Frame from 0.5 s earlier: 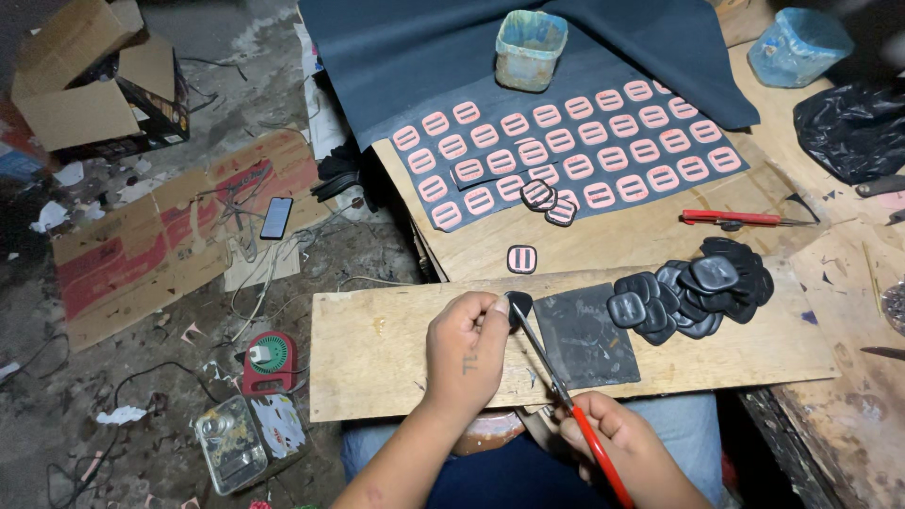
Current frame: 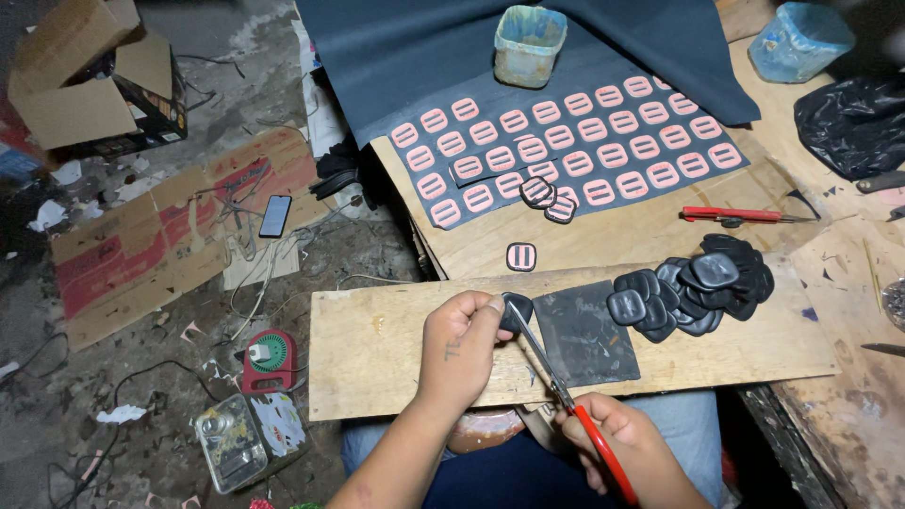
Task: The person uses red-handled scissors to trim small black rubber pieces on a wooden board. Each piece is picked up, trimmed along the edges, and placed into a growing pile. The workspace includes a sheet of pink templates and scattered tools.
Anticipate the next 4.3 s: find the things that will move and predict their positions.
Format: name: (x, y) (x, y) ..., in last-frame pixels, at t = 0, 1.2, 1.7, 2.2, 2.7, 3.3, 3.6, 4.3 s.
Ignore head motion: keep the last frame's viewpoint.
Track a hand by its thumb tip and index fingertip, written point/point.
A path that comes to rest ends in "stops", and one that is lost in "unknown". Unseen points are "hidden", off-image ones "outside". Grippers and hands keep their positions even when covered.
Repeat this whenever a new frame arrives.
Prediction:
red-handled scissors: (564, 396) (565, 397) (569, 398) (569, 394) (567, 402) (641, 391) (616, 380) (566, 380)
black rounded rubber piece: (515, 311) (510, 305) (515, 302) (518, 302) (520, 301) (636, 289) stops
black rubber piece with pink buckle insert: (522, 256) (522, 256) (522, 256) (522, 256) (522, 256) (514, 255) (511, 255) (524, 280)
left hand: (498, 302)/(511, 314) (491, 290)/(501, 300) (497, 288)/(509, 298) (505, 308)/(507, 302) (506, 301)/(508, 290) (533, 262)/(532, 232) (515, 260)/(508, 231) (516, 281)/(516, 259)
right hand: (569, 423)/(569, 432) (588, 411)/(555, 427) (578, 412)/(558, 420) (578, 418)/(574, 430) (570, 443)/(565, 423) (634, 422)/(611, 398) (609, 411)/(595, 390) (571, 406)/(554, 406)

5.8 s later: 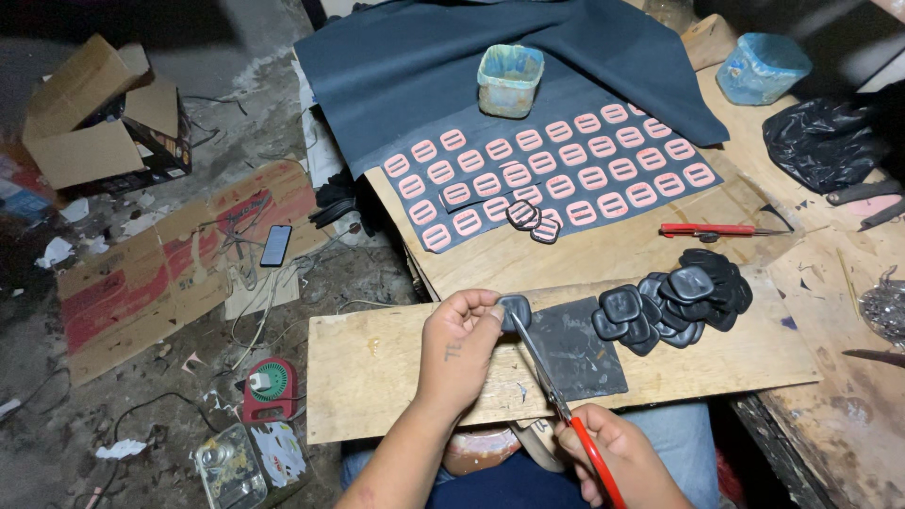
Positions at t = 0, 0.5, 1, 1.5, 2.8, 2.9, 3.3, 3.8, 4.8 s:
left hand: (500, 309)/(501, 295) (507, 320)/(506, 306) (494, 301)/(504, 317) (493, 304)/(504, 326) (496, 315)/(501, 319) (494, 313)/(500, 317) (503, 317)/(505, 325) (496, 312)/(503, 313) (493, 317)/(503, 323)

